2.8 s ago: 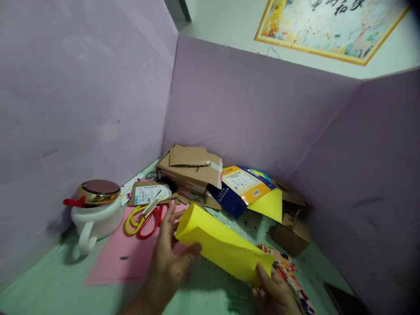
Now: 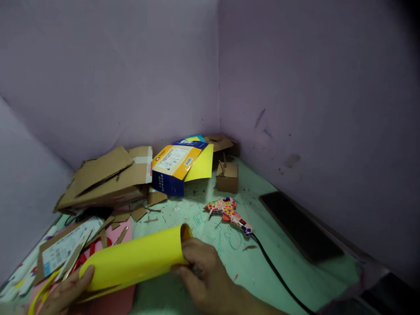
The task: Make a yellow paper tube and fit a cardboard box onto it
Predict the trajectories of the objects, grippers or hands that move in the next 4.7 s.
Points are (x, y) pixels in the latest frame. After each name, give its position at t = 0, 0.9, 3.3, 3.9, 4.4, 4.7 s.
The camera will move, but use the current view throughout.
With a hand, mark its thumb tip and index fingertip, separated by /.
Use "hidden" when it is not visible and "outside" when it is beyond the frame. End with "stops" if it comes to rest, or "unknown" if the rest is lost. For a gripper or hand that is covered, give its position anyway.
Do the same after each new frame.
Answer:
yellow paper tube: (135, 261) (169, 255) (195, 249) (193, 246) (183, 255) (181, 255)
right hand: (178, 268)/(182, 278) (187, 271)/(180, 251) unknown

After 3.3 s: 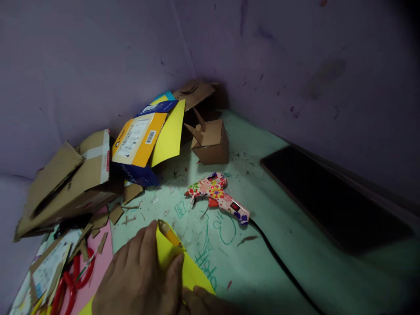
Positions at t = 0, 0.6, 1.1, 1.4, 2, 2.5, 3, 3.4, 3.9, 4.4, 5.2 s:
yellow paper tube: (172, 257) (169, 256) (167, 256) (166, 256) (166, 256) (166, 256) outside outside outside outside outside
left hand: (175, 257)/(158, 226) (171, 248)/(157, 225) (170, 249)/(157, 221) (168, 250)/(153, 217) (168, 246)/(154, 219) (168, 247)/(156, 220) (168, 252)/(158, 222) (170, 256)/(158, 219) (168, 258)/(156, 218) (165, 258)/(157, 219) (169, 259)/(158, 221)

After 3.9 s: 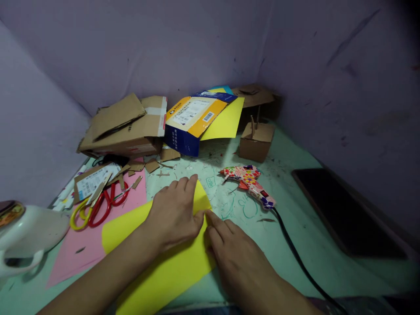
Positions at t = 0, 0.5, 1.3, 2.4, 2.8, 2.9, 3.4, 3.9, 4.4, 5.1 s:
yellow paper tube: (167, 255) (168, 256) (167, 258) (169, 254) (162, 252) (160, 253) (167, 258) (164, 263) (165, 244) (163, 243)
left hand: (200, 206)/(196, 176) (197, 205)/(196, 177) (200, 207)/(197, 178) (203, 204)/(197, 177) (194, 201)/(200, 174) (192, 205)/(199, 176) (173, 227)/(181, 190) (172, 227)/(180, 191) (153, 238)/(165, 199) (145, 239)/(163, 200)
right hand: (216, 242)/(204, 233) (217, 249)/(206, 239) (221, 260)/(201, 220) (216, 248)/(198, 235) (223, 256)/(196, 221) (224, 259)/(197, 220) (205, 257)/(188, 228) (190, 250)/(178, 241) (194, 245)/(174, 232) (196, 244)/(175, 230)

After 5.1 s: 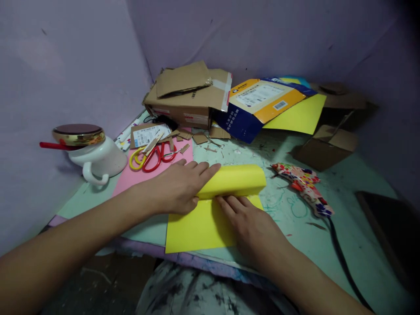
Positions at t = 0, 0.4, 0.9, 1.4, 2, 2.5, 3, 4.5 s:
floral-patterned hot glue gun: (303, 182) (303, 182) (303, 182) (303, 182) (303, 182) (303, 182) (303, 182) (292, 214)
right hand: (235, 216)/(215, 199) (223, 219)/(204, 204) (221, 224)/(203, 207) (251, 240)/(244, 221) (281, 208)/(265, 208) (269, 238)/(256, 217) (308, 204)/(305, 196) (299, 233)/(288, 217)

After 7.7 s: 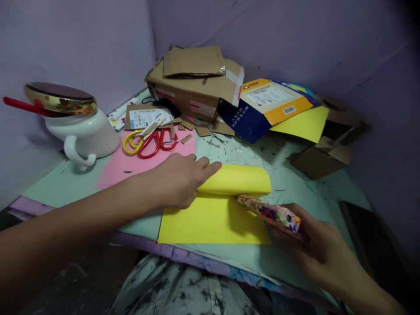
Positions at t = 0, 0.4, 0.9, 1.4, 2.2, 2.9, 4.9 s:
yellow paper tube: (213, 201) (214, 201) (208, 201) (214, 202) (216, 201) (216, 200) (213, 176)
floral-patterned hot glue gun: (268, 213) (260, 211) (241, 209) (310, 223) (329, 199) stops
left hand: (189, 187)/(217, 168) (189, 187)/(218, 167) (189, 187)/(218, 168) (188, 187)/(217, 166) (191, 183)/(215, 164) (191, 184)/(215, 164) (151, 188)/(149, 175)
right hand: (273, 231)/(270, 219) (268, 229)/(259, 216) (258, 226)/(241, 210) (302, 241)/(296, 221) (285, 232)/(275, 228) (277, 229)/(265, 227) (268, 177)/(269, 177)

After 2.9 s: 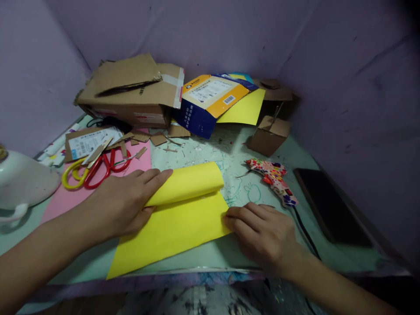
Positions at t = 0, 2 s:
yellow paper tube: (172, 212) (162, 188)
left hand: (145, 203)/(169, 174) (92, 225)/(91, 210)
right hand: (233, 221)/(225, 222) (216, 173)/(215, 173)

